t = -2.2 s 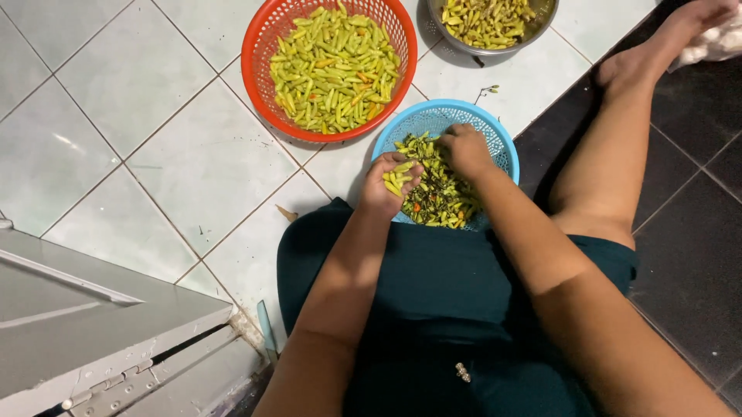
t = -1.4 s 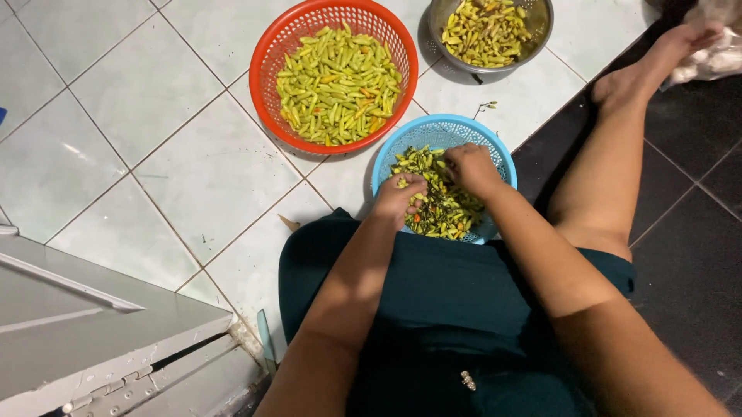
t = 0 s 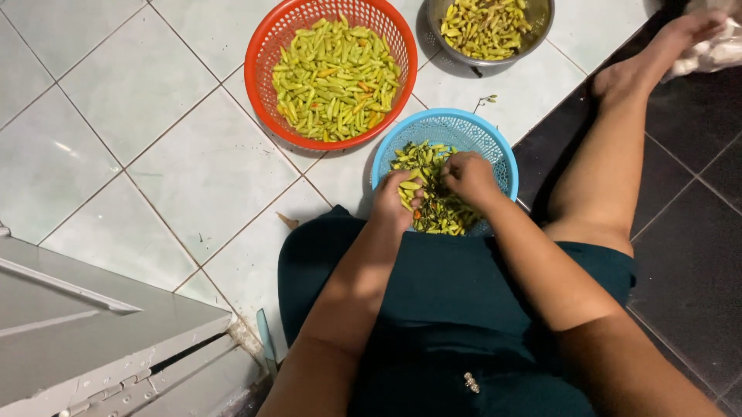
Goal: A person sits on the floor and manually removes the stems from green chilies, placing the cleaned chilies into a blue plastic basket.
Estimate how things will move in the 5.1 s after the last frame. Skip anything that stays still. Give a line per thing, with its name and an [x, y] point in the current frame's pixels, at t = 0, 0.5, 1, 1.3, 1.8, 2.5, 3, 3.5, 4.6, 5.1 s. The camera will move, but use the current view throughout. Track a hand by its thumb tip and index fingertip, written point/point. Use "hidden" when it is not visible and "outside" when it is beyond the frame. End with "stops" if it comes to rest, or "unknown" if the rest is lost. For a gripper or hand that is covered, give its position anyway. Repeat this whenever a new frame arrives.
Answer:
handful of green chilies: [407, 191] [412, 192] [423, 197] [415, 193] [407, 188] [412, 189] [412, 190] [409, 187] [411, 182] hidden
left hand: [408, 169]/[405, 175] [416, 178]/[418, 175] [434, 181]/[434, 185] [424, 172]/[422, 178] [413, 170]/[416, 165] [416, 173]/[419, 169] [420, 173]/[420, 174] [415, 168]/[415, 170] [415, 157]/[416, 164] [278, 91]/[298, 87]
right hand: [447, 173]/[450, 171] [445, 152]/[445, 153] [444, 175]/[448, 181] [472, 157]/[473, 162] [444, 177]/[449, 176] [444, 179]/[449, 175] [450, 171]/[451, 171] [456, 156]/[455, 160] [465, 156]/[461, 154] [485, 157]/[481, 160]

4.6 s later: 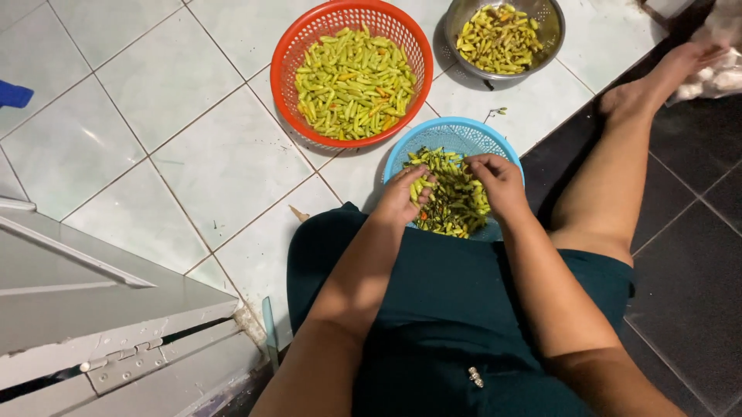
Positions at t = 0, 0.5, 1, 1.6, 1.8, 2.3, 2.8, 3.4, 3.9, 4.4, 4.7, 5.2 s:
blue plastic basket: [453, 183] [453, 183] [453, 183] [456, 181] [459, 175] [455, 164] [451, 154] [473, 142] [467, 167] [458, 174] stops
left hand: [424, 164]/[424, 171] [299, 95]/[316, 93] [395, 163]/[378, 159] [389, 149]/[376, 144] [384, 148]/[374, 141] [373, 149]/[391, 140] [391, 117]/[410, 109] [400, 132]/[407, 127] [398, 160]/[390, 157] [398, 163]/[371, 162] [402, 167]/[382, 163] [444, 195]/[441, 185]
right hand: [473, 164]/[468, 162] [491, 167]/[487, 169] [486, 173]/[502, 150] [484, 175]/[522, 139] [484, 171]/[527, 135] [476, 173]/[513, 131] outside [523, 152]/[543, 139] [531, 177]/[540, 160] [476, 164]/[480, 155] [470, 165]/[476, 161] [447, 189]/[447, 187]

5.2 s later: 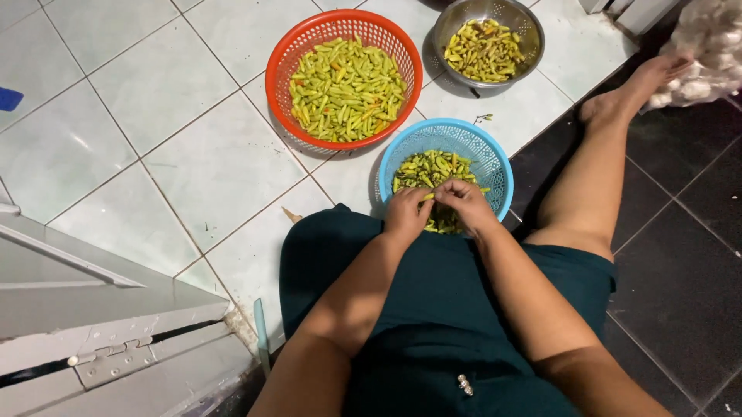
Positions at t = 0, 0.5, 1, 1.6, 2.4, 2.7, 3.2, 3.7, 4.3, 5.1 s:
handful of green chilies: [427, 198] [418, 195] [411, 192] [421, 181] [434, 186] [433, 185] [432, 192] [406, 186] [415, 187] [409, 192]
left hand: [433, 201]/[431, 191] [420, 195]/[417, 193] [416, 186]/[420, 182] [427, 174]/[429, 176] [442, 186]/[446, 190] [442, 183]/[430, 183] [441, 189]/[437, 193] [405, 175]/[412, 174] [426, 186]/[427, 183] [410, 179]/[407, 177]
right hand: [437, 194]/[436, 193] [454, 182]/[457, 185] [431, 188]/[438, 184] [432, 183]/[437, 177] [449, 177]/[453, 185] [450, 178]/[456, 187] [475, 164]/[478, 179] [428, 173]/[430, 162] [434, 189]/[435, 190] [431, 181]/[432, 176]

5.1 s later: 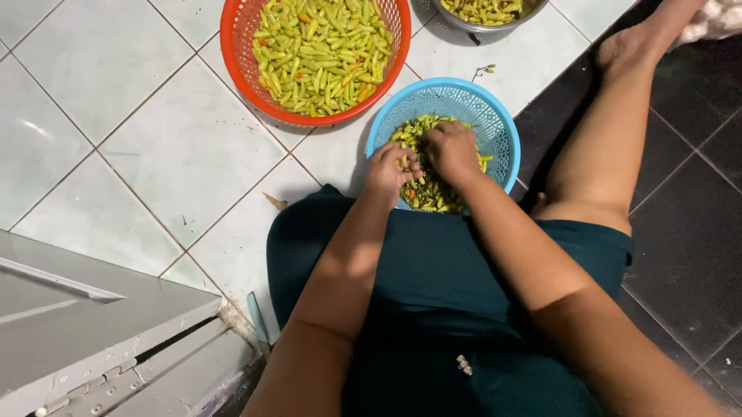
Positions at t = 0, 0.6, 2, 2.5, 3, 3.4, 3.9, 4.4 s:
handful of green chilies: [403, 161] [404, 154] [394, 146] [397, 157] [405, 157] stops
left hand: [404, 147]/[400, 143] [420, 151]/[416, 153] [408, 141]/[409, 146] [401, 145]/[400, 142] [410, 148]/[413, 146] [428, 152]/[428, 154] stops

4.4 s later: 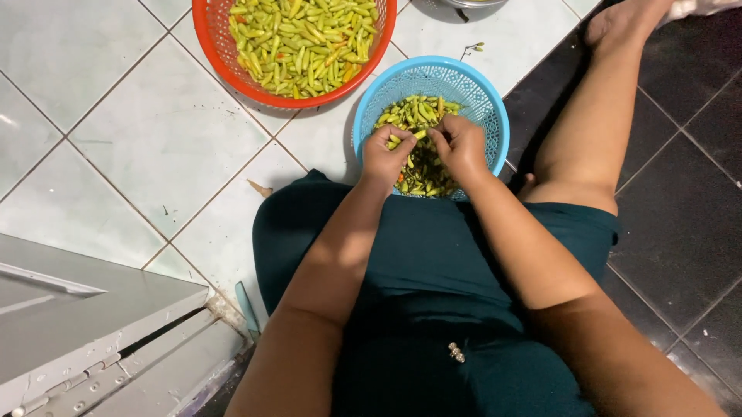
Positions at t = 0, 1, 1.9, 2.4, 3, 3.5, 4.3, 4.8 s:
handful of green chilies: [397, 140] [412, 158] [373, 140] [389, 153] [367, 142] [375, 146] [387, 146] [384, 141]
left hand: [411, 139]/[410, 138] [427, 147]/[423, 147] [368, 123]/[373, 127] [395, 128]/[398, 127] [364, 121]/[364, 120] [385, 127]/[383, 125] [394, 125]/[395, 132] [382, 122]/[388, 124]
right hand: [432, 131]/[438, 137] [436, 141]/[439, 140] [398, 126]/[394, 113] [409, 132]/[413, 124] [412, 120]/[414, 117] [407, 124]/[406, 116] [456, 108]/[462, 111] [414, 120]/[419, 112]

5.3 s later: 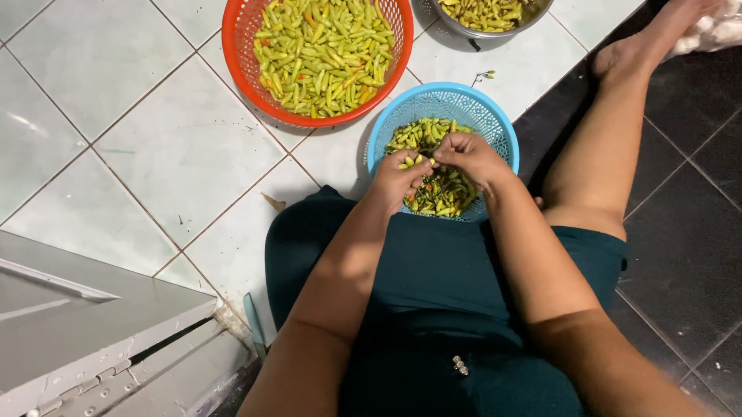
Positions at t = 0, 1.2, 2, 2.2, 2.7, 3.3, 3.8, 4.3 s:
small green chili: hidden hidden hidden hidden hidden hidden [423, 134] [412, 147]
left hand: [427, 162]/[427, 165] [429, 161]/[427, 160] [417, 154]/[414, 157] [414, 151]/[413, 154] [416, 153]/[417, 153] [318, 69]/[300, 67] [395, 136]/[387, 116] [420, 154]/[414, 146]
right hand: [434, 155]/[438, 158] [441, 154]/[440, 157] [418, 178]/[426, 166] [424, 170]/[432, 165] [435, 156]/[440, 162] [438, 153]/[440, 149] [423, 131]/[425, 133] [417, 142]/[423, 144]

